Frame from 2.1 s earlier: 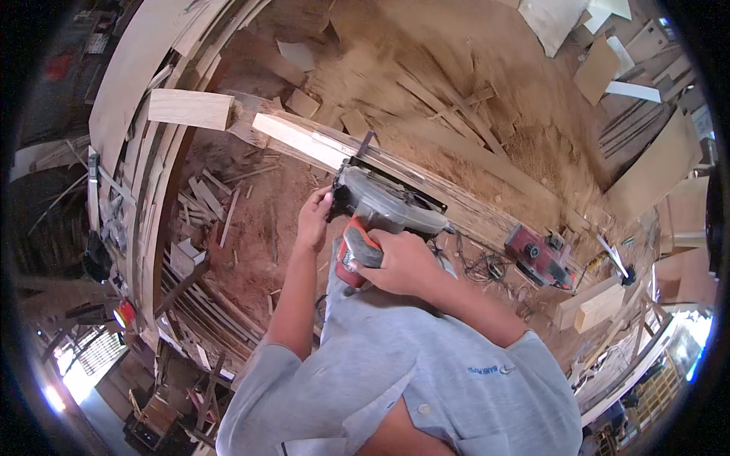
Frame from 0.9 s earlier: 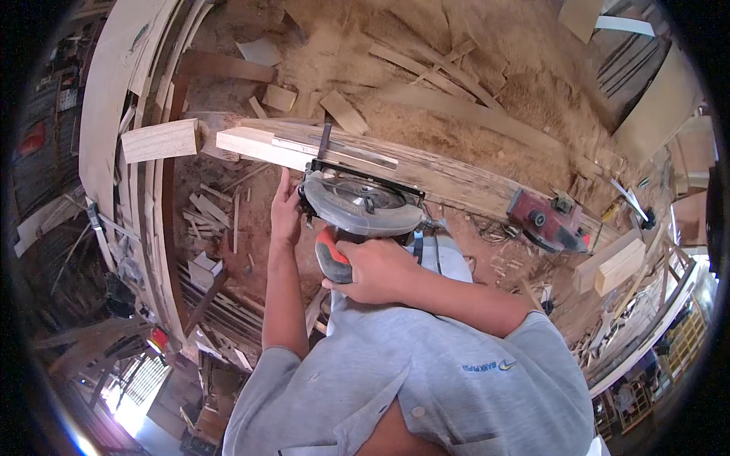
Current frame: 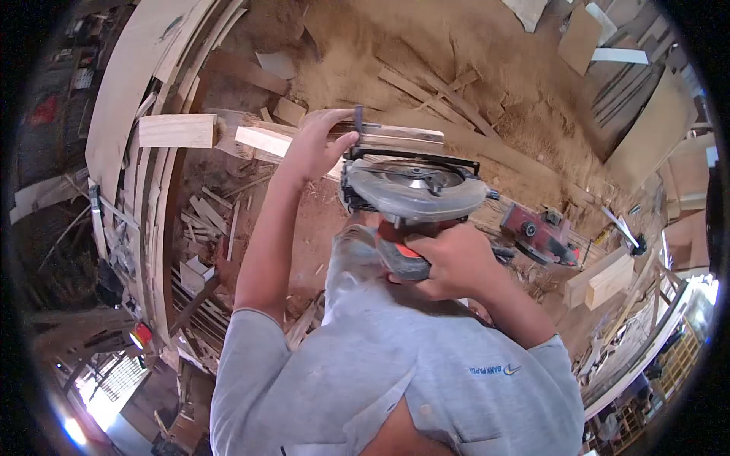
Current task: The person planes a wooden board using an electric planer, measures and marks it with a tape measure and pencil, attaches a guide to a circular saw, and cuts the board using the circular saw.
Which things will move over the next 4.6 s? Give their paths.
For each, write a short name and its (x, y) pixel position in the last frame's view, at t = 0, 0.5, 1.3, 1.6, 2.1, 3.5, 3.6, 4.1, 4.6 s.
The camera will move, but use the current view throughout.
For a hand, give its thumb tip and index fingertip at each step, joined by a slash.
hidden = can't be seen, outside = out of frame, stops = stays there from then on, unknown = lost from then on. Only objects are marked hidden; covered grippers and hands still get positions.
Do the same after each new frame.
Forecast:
red circular saw: (411, 207) (435, 237) (454, 252) (485, 233) (490, 234) (443, 245) (446, 244) (430, 247) (399, 240)
wooden saw guide with metal rod: (365, 132) (402, 138) (219, 82) (305, 192) (312, 195) (331, 193) (329, 192) (321, 185) (287, 200)
left hand: (353, 135)/(350, 109) (393, 146)/(385, 119) (209, 93)/(208, 101) (301, 202)/(301, 208) (312, 215)/(308, 215) (334, 209)/(334, 200) (335, 206)/(335, 198) (319, 205)/(332, 182) (243, 220)/(279, 190)
right hand: (404, 283)/(417, 251) (423, 304)/(437, 276) (438, 307)/(452, 278) (487, 269)/(488, 254) (499, 283)/(497, 262) (440, 312)/(459, 275) (443, 304)/(461, 271) (417, 328)/(433, 292) (404, 308)/(416, 263)

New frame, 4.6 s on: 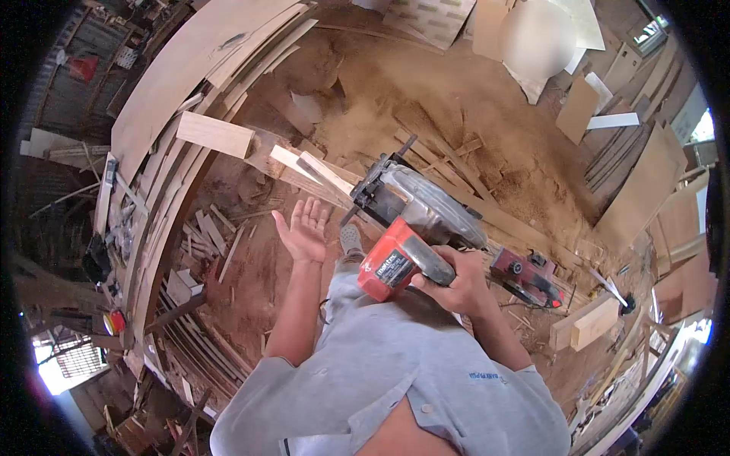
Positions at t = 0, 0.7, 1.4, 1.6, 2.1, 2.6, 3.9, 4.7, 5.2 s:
red circular saw: (413, 228) (415, 220) (427, 231) (421, 231) (424, 237) (426, 238) (462, 230) (446, 238) (456, 239)
wooden saw guide with metal rod: (333, 184) (347, 149) (329, 150) (330, 142) (339, 147) (356, 158) (410, 174) (413, 182) (413, 182)
left hand: (273, 213)/(307, 199) (300, 167)/(340, 155) (363, 203)/(345, 140) (360, 202)/(344, 141) (364, 200)/(351, 149) (376, 199)/(372, 164) (424, 190)/(424, 173) (412, 195)/(422, 188) (406, 194)/(415, 185)
right hand: (412, 283)/(423, 253) (415, 285)/(424, 253) (432, 310)/(448, 279) (436, 300)/(448, 288) (438, 299)/(443, 277) (437, 286)/(440, 269) (446, 270)/(444, 252) (441, 278)/(444, 265) (579, 301)/(581, 301)

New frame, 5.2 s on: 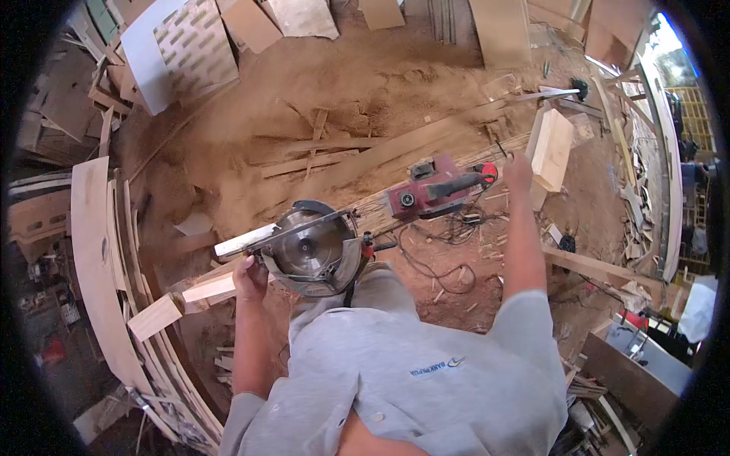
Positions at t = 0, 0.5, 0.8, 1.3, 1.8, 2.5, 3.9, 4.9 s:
pale wooden board: (213, 286) (213, 286) (213, 286) (222, 285) (216, 314) (223, 295) stops
red and black tape measure: (489, 173) (489, 173) (489, 173) (516, 135) (353, 289) (237, 316) (230, 277) (244, 281)
dark pencil: (502, 149) (498, 145) (500, 146) (504, 147) (373, 300) (250, 307) (268, 299) (256, 317)
left hand: (249, 259)/(256, 239) (232, 286)/(237, 269) (225, 295)/(228, 291) (217, 271)/(223, 279) (215, 325)/(210, 307) (219, 305)/(220, 286) (235, 288)/(235, 276) (243, 287)/(246, 280)
right hand: (509, 154)/(512, 152) (494, 148)/(501, 145) (484, 159)/(490, 163) (516, 124)/(527, 122) (429, 258)/(384, 217) (237, 314)/(247, 304) (254, 301)/(261, 305) (255, 316)/(256, 302)

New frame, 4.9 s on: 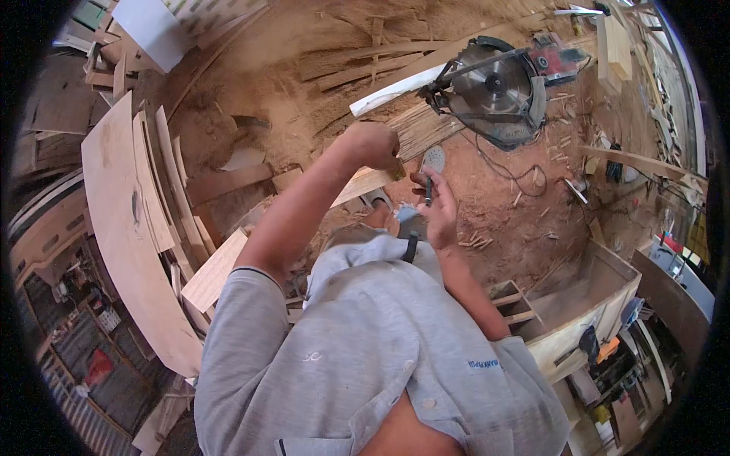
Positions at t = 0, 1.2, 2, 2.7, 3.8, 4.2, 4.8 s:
red and black tape measure: (389, 154) (390, 155) (389, 156) (402, 216) (577, 64) (571, 67) (592, 56)
dark pencil: (428, 192) (423, 195) (424, 194) (474, 214) hidden hidden hidden
left hand: (389, 162)/(387, 156) (390, 159)/(382, 156) (389, 160)/(383, 156) (423, 207)/(419, 193) unknown
right hand: (429, 189)/(425, 171) (413, 181)/(414, 175) (413, 179)/(416, 174) (454, 217)/(454, 202) (594, 53)/(595, 50) (590, 49)/(593, 52) (607, 30)/(603, 30)

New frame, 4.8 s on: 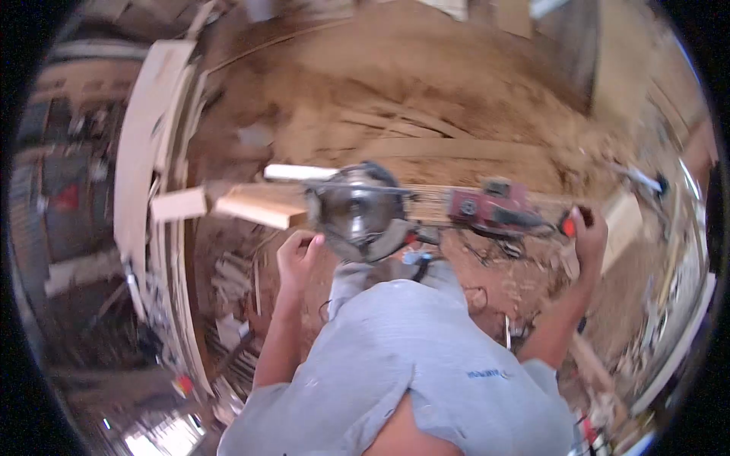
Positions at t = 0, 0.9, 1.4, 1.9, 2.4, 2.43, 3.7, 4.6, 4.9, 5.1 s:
red circular saw: (359, 212) (355, 186) (301, 233) (293, 254) (287, 245) (285, 244) (295, 234) (287, 252) (284, 258) (282, 260)
wooden saw guide with metal rod: (306, 173) (296, 152) (242, 205) (271, 227) (265, 225) (264, 224) (264, 225) (274, 223) (270, 225) (267, 223)
left hand: (321, 237)/(318, 241) (260, 248)/(262, 252) (271, 259)/(277, 258) (274, 244)/(278, 239) (273, 238)/(274, 234) (273, 238)/(274, 234) (272, 242)/(274, 236) (273, 244)/(282, 234) (274, 250)/(281, 235) (272, 252)/(280, 235)
right hand: (574, 212)/(572, 208) (360, 233)/(346, 212) (323, 265)/(323, 246) (284, 287)/(290, 268) (262, 275)/(283, 266) (261, 273)/(283, 266) (256, 267)/(286, 262) (272, 281)/(283, 266) (270, 278)/(285, 267) (266, 276)/(278, 269)

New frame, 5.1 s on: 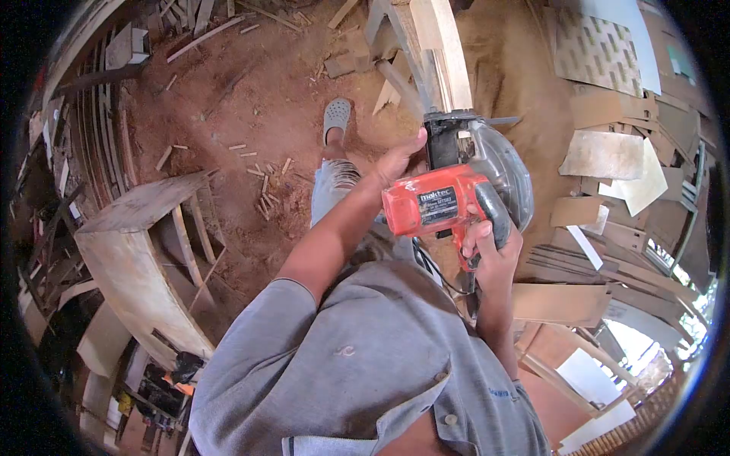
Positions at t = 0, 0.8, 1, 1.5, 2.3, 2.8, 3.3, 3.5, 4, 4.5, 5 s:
left hand: (423, 128)/(450, 134) (426, 130)/(461, 135) (429, 131)/(462, 136) (429, 126)/(428, 117) (429, 127)/(432, 127) (431, 127)/(426, 122) (432, 131)/(441, 117) (431, 118)/(449, 120) (430, 109)/(454, 115) (435, 112)/(438, 107) (432, 119)/(426, 118)

